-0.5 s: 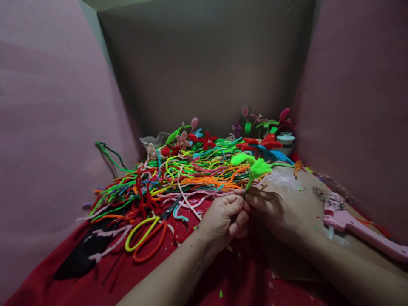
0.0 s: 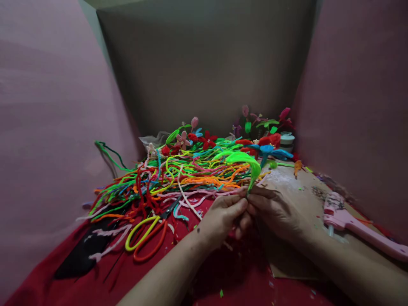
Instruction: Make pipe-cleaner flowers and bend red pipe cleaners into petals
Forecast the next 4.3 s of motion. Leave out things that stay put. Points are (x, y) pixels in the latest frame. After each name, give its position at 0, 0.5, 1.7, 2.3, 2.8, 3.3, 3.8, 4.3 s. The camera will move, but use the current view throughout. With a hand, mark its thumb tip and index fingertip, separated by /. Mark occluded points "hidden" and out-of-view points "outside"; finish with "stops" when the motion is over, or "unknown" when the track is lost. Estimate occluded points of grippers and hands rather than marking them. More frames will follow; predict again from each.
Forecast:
red and blue pipe-cleaner flower bouquet: (258, 162) (253, 166) (259, 163) (264, 179) (261, 180) (262, 178) stops
scissors with yellow and orange handles: (153, 230) (153, 230) (153, 230) (153, 230) (158, 231) (166, 215) (223, 241) (233, 233)
right hand: (248, 198)/(246, 205) (245, 196)/(247, 207) (254, 202)/(249, 207) (259, 202)/(253, 208) (259, 204)/(254, 208) (259, 202)/(257, 211) (259, 202)/(255, 209) (259, 201)/(255, 207)

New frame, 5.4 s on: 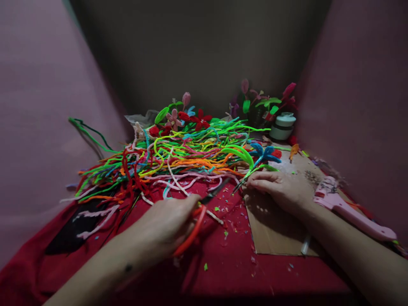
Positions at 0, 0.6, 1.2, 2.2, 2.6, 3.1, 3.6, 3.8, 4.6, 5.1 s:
red and blue pipe-cleaner flower bouquet: (256, 160) (251, 165) (256, 162) (254, 164) (254, 163) (266, 154) (265, 153) (262, 153) (266, 153) (272, 151)
scissors with yellow and orange handles: (199, 212) (142, 209) stops
yellow tape roll with white core: hidden (266, 195) (268, 197) (259, 201) (270, 214) stops
left hand: (196, 217)/(197, 213) (215, 194)/(221, 186) (255, 191)/(254, 189) (232, 182)/(231, 184) (232, 189)/(234, 190) (248, 195)/(249, 197) (250, 197)/(253, 195) (252, 196)/(249, 199) (251, 200)/(258, 189) (253, 199)/(249, 181)
right hand: (252, 182)/(248, 188) (259, 187)/(248, 191) (255, 191)/(249, 194) (251, 203)/(250, 203) (249, 194)/(246, 199) (252, 179)/(254, 186) (250, 185)/(250, 186) (250, 186)/(252, 193) (249, 188)/(257, 192) (253, 180)/(258, 192)

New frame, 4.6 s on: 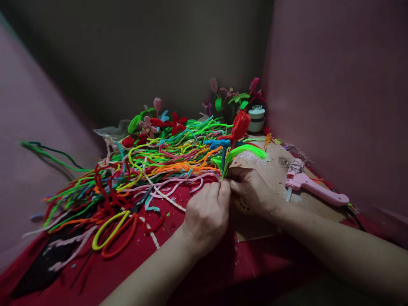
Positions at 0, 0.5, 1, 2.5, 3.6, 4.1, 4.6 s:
red and blue pipe-cleaner flower bouquet: (231, 149) (236, 146) (237, 147) (197, 155) (210, 164) (213, 159) (205, 162)
left hand: (224, 195)/(229, 183) (226, 193)/(221, 177) (222, 193)/(226, 195) (211, 176)/(203, 197) (222, 195)/(225, 195) (207, 176)/(208, 176) (212, 174)/(209, 177)
right hand: (218, 184)/(228, 186) (223, 176)/(229, 186) (220, 182)/(218, 184) (205, 191)/(206, 198) unknown

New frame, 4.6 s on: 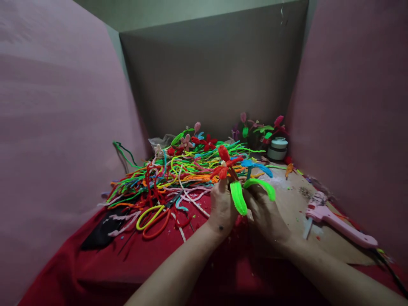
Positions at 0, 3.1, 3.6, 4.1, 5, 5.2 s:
red and blue pipe-cleaner flower bouquet: (237, 175) (234, 171) (243, 163) (230, 156) (232, 162) (234, 164)
left hand: (241, 185)/(238, 187) (232, 179)/(232, 181) (233, 185)/(226, 188) (232, 183)/(226, 185) (228, 175)/(229, 178) (230, 178)/(231, 190)
right hand: (241, 196)/(237, 191) (243, 176)/(236, 175) (265, 151)/(257, 148) (231, 184)/(231, 185) (231, 186)/(233, 198) (234, 185)/(233, 197)

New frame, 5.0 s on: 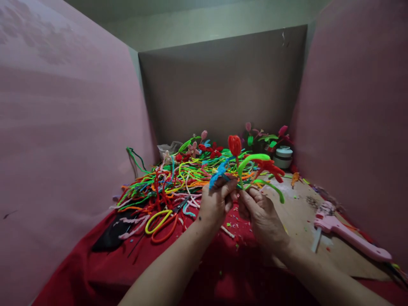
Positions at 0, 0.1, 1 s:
left hand: (237, 181)/(238, 184) (239, 183)/(240, 196) (250, 199)/(247, 206)

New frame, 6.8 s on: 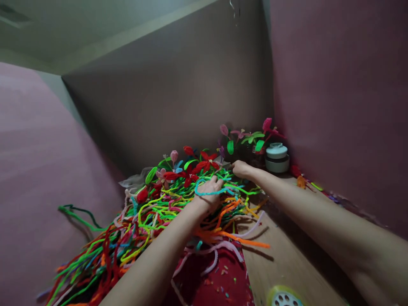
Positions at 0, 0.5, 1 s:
right hand: (228, 171)/(229, 168) (232, 180)/(229, 182) (220, 173)/(221, 171)

